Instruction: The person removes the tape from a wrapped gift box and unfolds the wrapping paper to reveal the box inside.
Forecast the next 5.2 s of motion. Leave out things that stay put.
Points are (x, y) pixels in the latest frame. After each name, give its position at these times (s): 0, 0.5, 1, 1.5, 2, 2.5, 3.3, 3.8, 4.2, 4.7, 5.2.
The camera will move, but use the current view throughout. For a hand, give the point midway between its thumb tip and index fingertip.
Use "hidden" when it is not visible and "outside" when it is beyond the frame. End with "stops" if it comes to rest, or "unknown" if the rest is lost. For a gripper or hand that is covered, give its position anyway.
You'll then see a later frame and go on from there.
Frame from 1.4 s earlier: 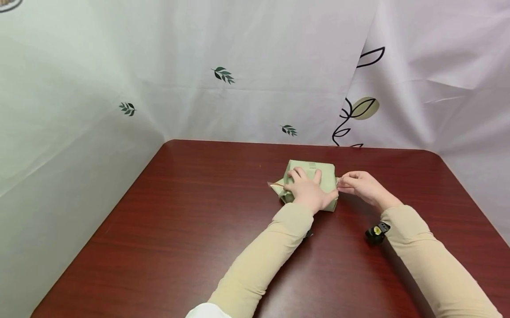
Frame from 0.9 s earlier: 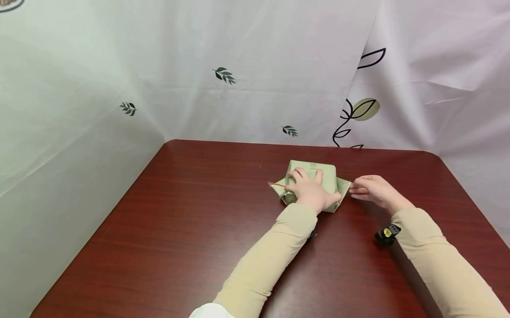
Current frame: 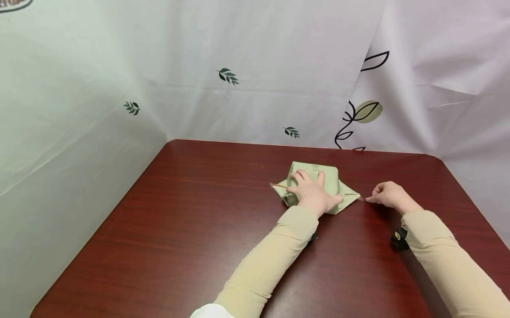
green and tan wrapping paper: (316, 185) (316, 186) (316, 186) (316, 186) (316, 187) (316, 187) (315, 188) (315, 191) (317, 193) (315, 215) (317, 217)
left hand: (330, 184) (330, 183) (330, 183) (315, 183) (302, 181) (301, 181) (300, 188) (300, 187) stops
right hand: (371, 202) (353, 177) (333, 176) (333, 175) (332, 177) (330, 181) (326, 187) (327, 195) (329, 214) (339, 251) (340, 266)

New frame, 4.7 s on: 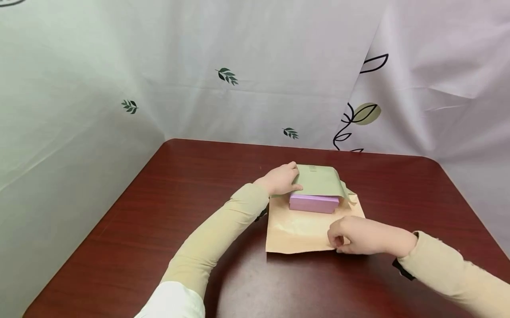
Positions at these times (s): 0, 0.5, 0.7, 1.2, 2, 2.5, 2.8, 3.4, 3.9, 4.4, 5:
left hand: (298, 184) (298, 184) (298, 184) (298, 184) (298, 185) (300, 187) (298, 193) (296, 195) (297, 185) (295, 191) (295, 194)
right hand: (338, 252) (339, 267) (339, 269) (332, 261) (333, 198) (332, 196) (333, 198) (334, 195) (336, 177) (332, 164) (332, 159)

